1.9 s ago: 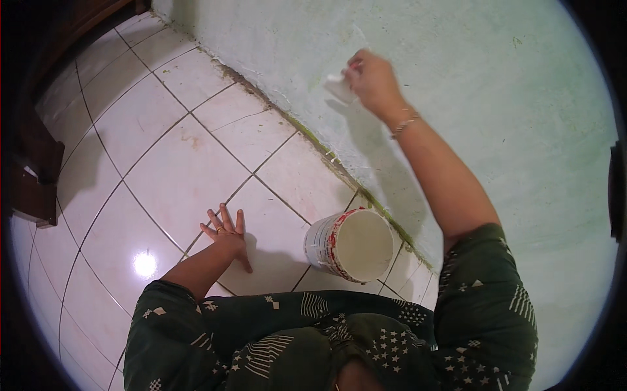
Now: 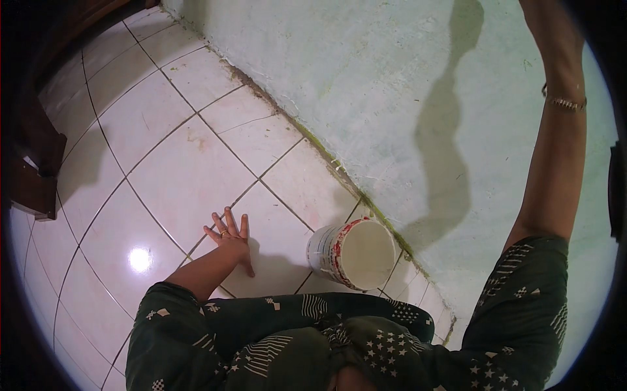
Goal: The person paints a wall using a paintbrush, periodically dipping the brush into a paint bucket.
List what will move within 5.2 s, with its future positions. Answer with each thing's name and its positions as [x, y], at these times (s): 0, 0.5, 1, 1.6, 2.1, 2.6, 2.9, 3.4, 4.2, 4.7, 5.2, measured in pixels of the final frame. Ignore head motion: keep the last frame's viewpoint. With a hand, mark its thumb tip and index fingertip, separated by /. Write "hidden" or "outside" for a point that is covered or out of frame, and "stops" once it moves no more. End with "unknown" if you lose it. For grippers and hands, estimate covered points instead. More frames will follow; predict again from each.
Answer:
white paintbrush: hidden [419, 65] [379, 92] [347, 115] [330, 115] [312, 115] [317, 110] [325, 103] [362, 90] [369, 129] [374, 160]

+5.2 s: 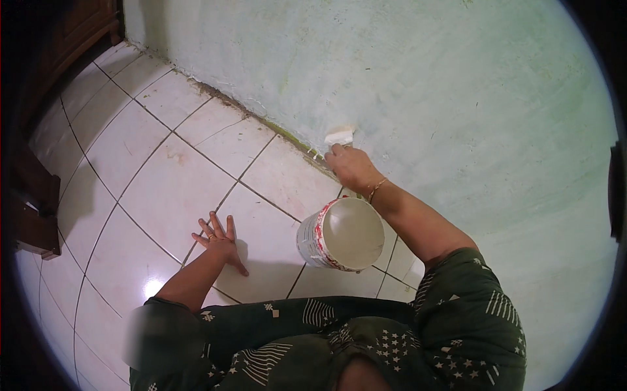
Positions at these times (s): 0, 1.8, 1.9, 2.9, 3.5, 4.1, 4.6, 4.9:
white paintbrush: [339, 140] [394, 160] [406, 160] [385, 293] [382, 305] [379, 304] [412, 268] [475, 227]
right hand: [336, 161]/[333, 156] [392, 184]/[389, 174] [405, 188]/[403, 176] [431, 228]/[429, 224] [367, 276]/[366, 271] [373, 283]/[372, 280] [408, 272]/[411, 269] [455, 237]/[451, 245]

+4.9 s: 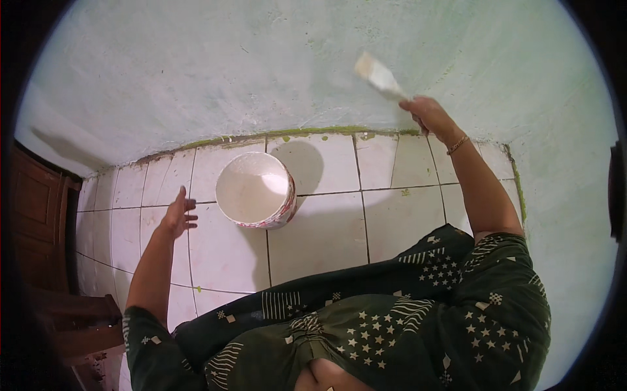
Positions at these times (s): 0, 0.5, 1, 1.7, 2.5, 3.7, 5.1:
white paintbrush: [383, 80] [308, 169] [396, 144] [372, 158] [371, 156] [383, 154] [383, 161]
white paint bucket with red label: [256, 191] [270, 189] [338, 184] [355, 181] [354, 180] [356, 179] [359, 177]
left hand: [184, 188]/[193, 203] [212, 176]/[250, 184] [274, 174]/[310, 182] [292, 166]/[320, 175] [286, 170]/[314, 184] [294, 162]/[319, 178] [289, 160]/[313, 178]
right hand: [400, 106]/[407, 118] [336, 166]/[343, 157] [406, 145]/[417, 145] [363, 148]/[363, 149] [387, 128]/[388, 133] [400, 161]/[406, 152] [398, 165]/[408, 161]

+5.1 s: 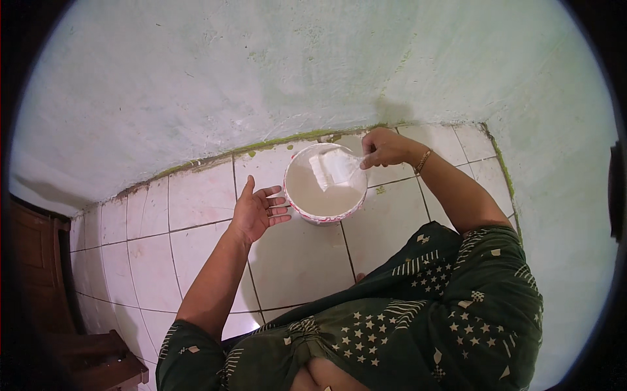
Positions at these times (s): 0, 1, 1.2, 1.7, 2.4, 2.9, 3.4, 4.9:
white paintbrush: [340, 166] [397, 98] [403, 107] [412, 100] [389, 119] [428, 125] [435, 120] [335, 133]
left hand: [251, 177]/[280, 190] [282, 274]/[242, 240] [279, 276]/[240, 240] [279, 275]/[236, 240] [282, 274]/[239, 240] stops
right hand: [364, 164]/[374, 158] [408, 110]/[412, 117] [411, 115]/[418, 120] [419, 113]/[425, 116] [385, 136]/[391, 131] [428, 139]/[433, 138] [428, 128]/[435, 128] [351, 151]/[353, 146]

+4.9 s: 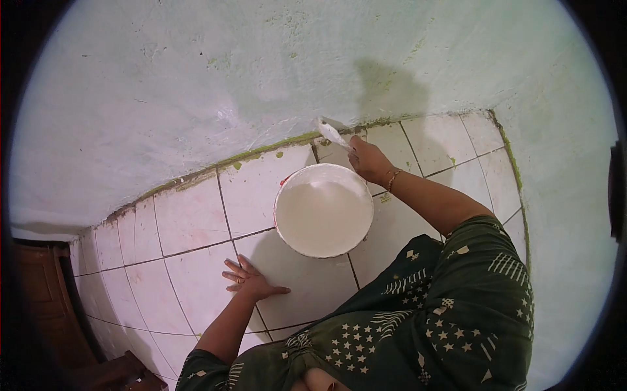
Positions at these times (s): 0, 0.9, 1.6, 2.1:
white paintbrush: [332, 135] [367, 120] [345, 121] [415, 114]
right hand: [351, 156]/[354, 149] [393, 137]/[392, 130] [367, 126]/[363, 120] [437, 123]/[435, 118]

